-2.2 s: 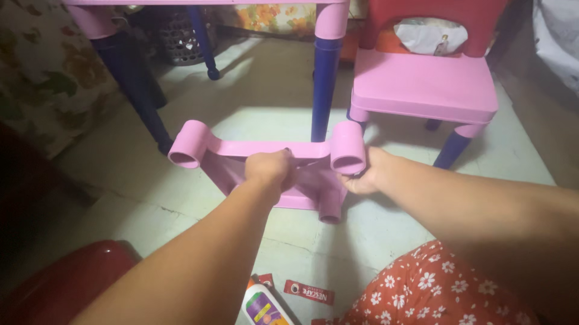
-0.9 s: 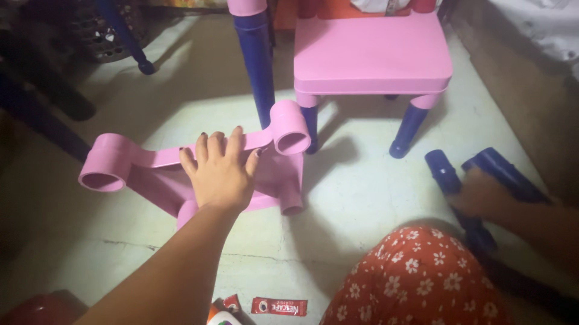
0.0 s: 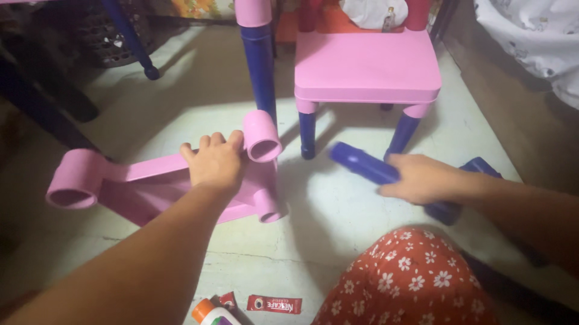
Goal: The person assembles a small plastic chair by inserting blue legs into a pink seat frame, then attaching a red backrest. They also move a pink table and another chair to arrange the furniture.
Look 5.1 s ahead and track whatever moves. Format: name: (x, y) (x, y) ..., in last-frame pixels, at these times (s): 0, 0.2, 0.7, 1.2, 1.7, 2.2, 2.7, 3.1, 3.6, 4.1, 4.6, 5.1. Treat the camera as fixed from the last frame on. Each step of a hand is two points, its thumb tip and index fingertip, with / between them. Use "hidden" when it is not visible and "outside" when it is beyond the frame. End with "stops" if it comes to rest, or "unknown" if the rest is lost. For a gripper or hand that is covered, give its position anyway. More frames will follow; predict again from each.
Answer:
pink plastic chair seat: (176, 185) (154, 193) (152, 197) (151, 196) (151, 192) (150, 187) (153, 190) (164, 202) (160, 211) (183, 207) (184, 223) (186, 206)
blue chair leg: (394, 181) (348, 180) (299, 209) (291, 192) (286, 190) (288, 186) (289, 185) (288, 200) (282, 204) (300, 193) (316, 196) (297, 176)
blue chair leg: (489, 185) (489, 185) (489, 185) (489, 185) (489, 185) (489, 185) (508, 210) (511, 215) (502, 215) (410, 138) (115, 297) outside
left hand: (239, 155)/(239, 145) (221, 159)/(217, 149) (230, 160)/(229, 141) (235, 143)/(236, 135) (232, 142)/(237, 134) (237, 140)/(239, 134) (256, 167)/(232, 136) (240, 154)/(232, 146) (240, 156)/(228, 149) (211, 173)/(195, 170) (140, 199)/(122, 207) (88, 197)/(98, 203)
right hand: (379, 192)/(389, 176) (337, 194)/(345, 176) (296, 223)/(312, 196) (279, 200)/(300, 173) (271, 203)/(278, 181) (271, 196)/(274, 181) (349, 145)/(347, 153) (481, 185)/(497, 189) (477, 204)/(492, 199) (381, 136)/(384, 116) (175, 199)/(186, 182) (141, 301)/(163, 266)

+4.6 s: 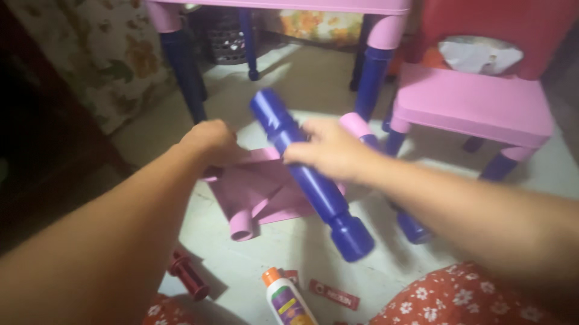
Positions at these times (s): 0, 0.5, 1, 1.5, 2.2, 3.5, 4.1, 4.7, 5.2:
pink plastic chair seat: (267, 188) (276, 173) (281, 169) (275, 166) (280, 159) (255, 148) (270, 147) (265, 145) (258, 139)
blue chair leg: (396, 194) (391, 167) (379, 137) (376, 134) (381, 134) (349, 197) (351, 196) (351, 198) (348, 193)
blue chair leg: (312, 176) (251, 266) (270, 270) (249, 280) (240, 265) (360, 128) (369, 113) (380, 119) (367, 111)
left hand: (244, 157)/(226, 160) (214, 142)/(214, 150) (215, 140)/(215, 146) (216, 147)/(216, 146) (224, 145)/(222, 145) (202, 132)/(191, 138) (226, 125)/(213, 129) (207, 129)/(200, 127) (200, 123)/(193, 124)
right hand: (287, 157)/(293, 149) (248, 224)/(260, 208) (262, 231)/(273, 201) (260, 234)/(267, 196) (248, 230)/(254, 215) (329, 113)/(331, 117) (343, 109)/(347, 101) (533, 182)/(540, 186) (547, 273)/(560, 265)

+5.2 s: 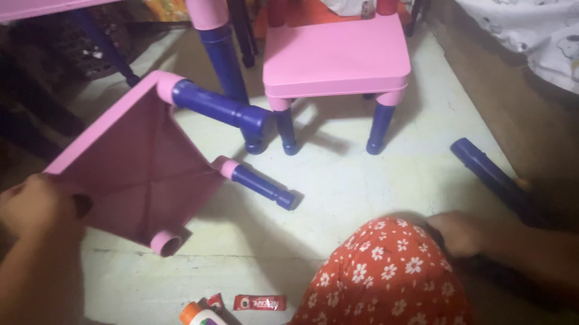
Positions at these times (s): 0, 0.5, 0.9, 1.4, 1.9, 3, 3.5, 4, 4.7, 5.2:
pink plastic chair seat: (140, 167) (145, 174) (137, 170) (131, 171) (128, 169) (131, 163) (122, 172) (142, 166) stops
blue chair leg: (264, 186) (266, 190) hidden hidden hidden hidden (254, 199) (255, 195) (257, 188) (257, 188)
blue chair leg: (222, 107) (241, 107) (242, 104) (242, 105) (235, 104) (248, 113) (222, 110) (216, 102) stops
blue chair leg: (493, 266) (360, 166) (199, 241) (130, 270) (131, 264) (133, 258) (129, 252) (86, 228) stops
blue chair leg: (498, 181) hidden hidden hidden hidden hidden hidden hidden (502, 212) (481, 154)
left hand: (45, 179)/(40, 181) (57, 171)/(54, 172) (66, 167)/(65, 173) (71, 169)/(77, 181) (65, 167)/(77, 180) (69, 167)/(71, 173) (97, 162)/(60, 155) (387, 84)/(377, 15) (428, 197)/(422, 152) (419, 150)/(407, 142)
right hand: (452, 194)/(461, 183) (329, 172)/(323, 141) (163, 241)/(175, 207) (89, 264)/(138, 228) (87, 255)/(129, 235) (83, 239)/(113, 236) (115, 198)/(143, 197) (403, 89)/(410, 98) (503, 238)/(516, 228) (461, 180)/(480, 176)

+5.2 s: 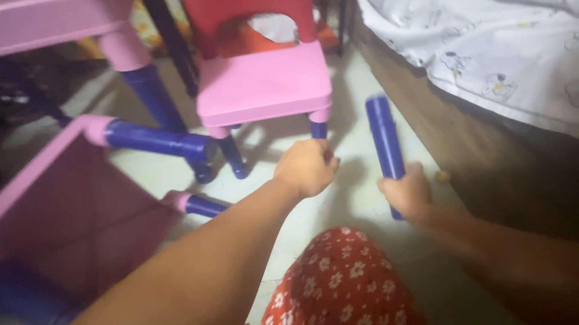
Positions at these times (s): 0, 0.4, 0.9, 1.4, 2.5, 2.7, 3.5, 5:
pink plastic chair seat: (77, 212) (77, 212) (77, 212) (34, 220) outside outside (44, 225) outside
blue chair leg: (208, 208) (208, 208) (208, 208) (206, 238) outside outside outside outside
blue chair leg: (158, 142) (158, 142) (158, 142) (156, 153) (189, 212) (147, 212) (150, 217) hidden
blue chair leg: (32, 293) (32, 293) (32, 293) (92, 299) (77, 190) (117, 181) (121, 175) (65, 193)
blue chair leg: (389, 155) (226, 96) (22, 276) outside outside (34, 149) (110, 151) (42, 291)
left hand: (335, 161)/(326, 156) (134, 139)/(127, 146) outside (29, 276)/(20, 264) outside outside (25, 177)/outside outside
right hand: (381, 178)/(396, 173) (220, 133)/(232, 123) (18, 308)/(35, 301) outside (42, 174)/(42, 167) (77, 182)/(74, 167) (140, 171)/(131, 143) (33, 319)/(51, 282)

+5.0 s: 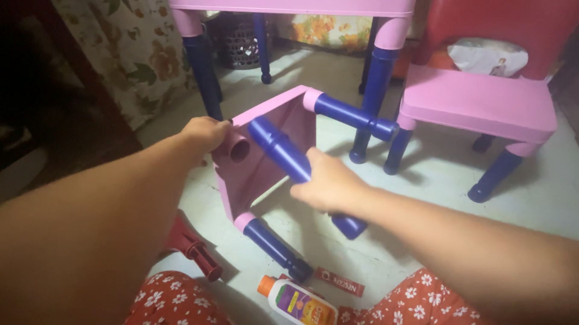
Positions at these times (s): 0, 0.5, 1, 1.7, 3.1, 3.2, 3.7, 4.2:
blue chair leg: (276, 248) (270, 254) (272, 259) stops
blue chair leg: hidden (341, 184) (328, 180) hidden (326, 179) (325, 178) hidden hidden
blue chair leg: (306, 176) (285, 194) (271, 191) (275, 191) (273, 192) (272, 193) (277, 192) (278, 192)
left hand: (230, 122)/(227, 133) (225, 123)/(222, 130) (229, 126)/(221, 133) (229, 130)/(218, 135) (253, 151)/(218, 143) stops
right hand: (298, 191)/(308, 173) (282, 213)/(293, 187) (273, 201)/(275, 178) (264, 206)/(271, 190) (278, 206)/(277, 181) (277, 205)/(276, 181) (270, 213)/(273, 190) (273, 213)/(275, 201)

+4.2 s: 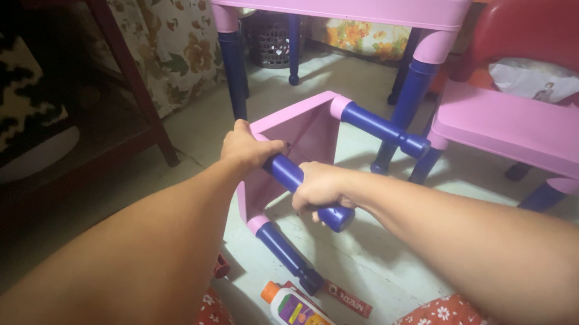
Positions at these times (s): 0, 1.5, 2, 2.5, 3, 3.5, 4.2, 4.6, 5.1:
pink plastic chair seat: (291, 144) (301, 147) (339, 91) (356, 113) (338, 160) (332, 171) (329, 202) stops
blue chair leg: (289, 257) (293, 261) (286, 201) hidden hidden hidden hidden (279, 204) (279, 204)
blue chair leg: hidden (375, 201) (386, 164) (373, 159) hidden hidden hidden hidden hidden
blue chair leg: (385, 129) (395, 134) (442, 131) (412, 195) (391, 243) (383, 255) (393, 273) hidden hidden
blue chair leg: (306, 190) (308, 195) (317, 188) (280, 199) (271, 240) (263, 254) (235, 322) stops
red chair backrest: (221, 266) (221, 266) (221, 266) (221, 266) (221, 266) (221, 266) (221, 266) (122, 293) (126, 297)
left hand: (285, 147)/(248, 132) (285, 143)/(248, 153) (308, 124)/(264, 104) (301, 153)/(273, 102) (285, 208)/(260, 163) (278, 226)/(249, 178) (192, 196)/(175, 179) (88, 322)/(68, 322) outside
right hand: (300, 209)/(301, 198) (388, 148)/(395, 141) (427, 146)/(427, 134) (398, 201)/(404, 186) (381, 238)/(387, 235) (376, 254)/(383, 249) (278, 124)/(275, 116) (207, 284)/(208, 267) (219, 302)/(219, 307)

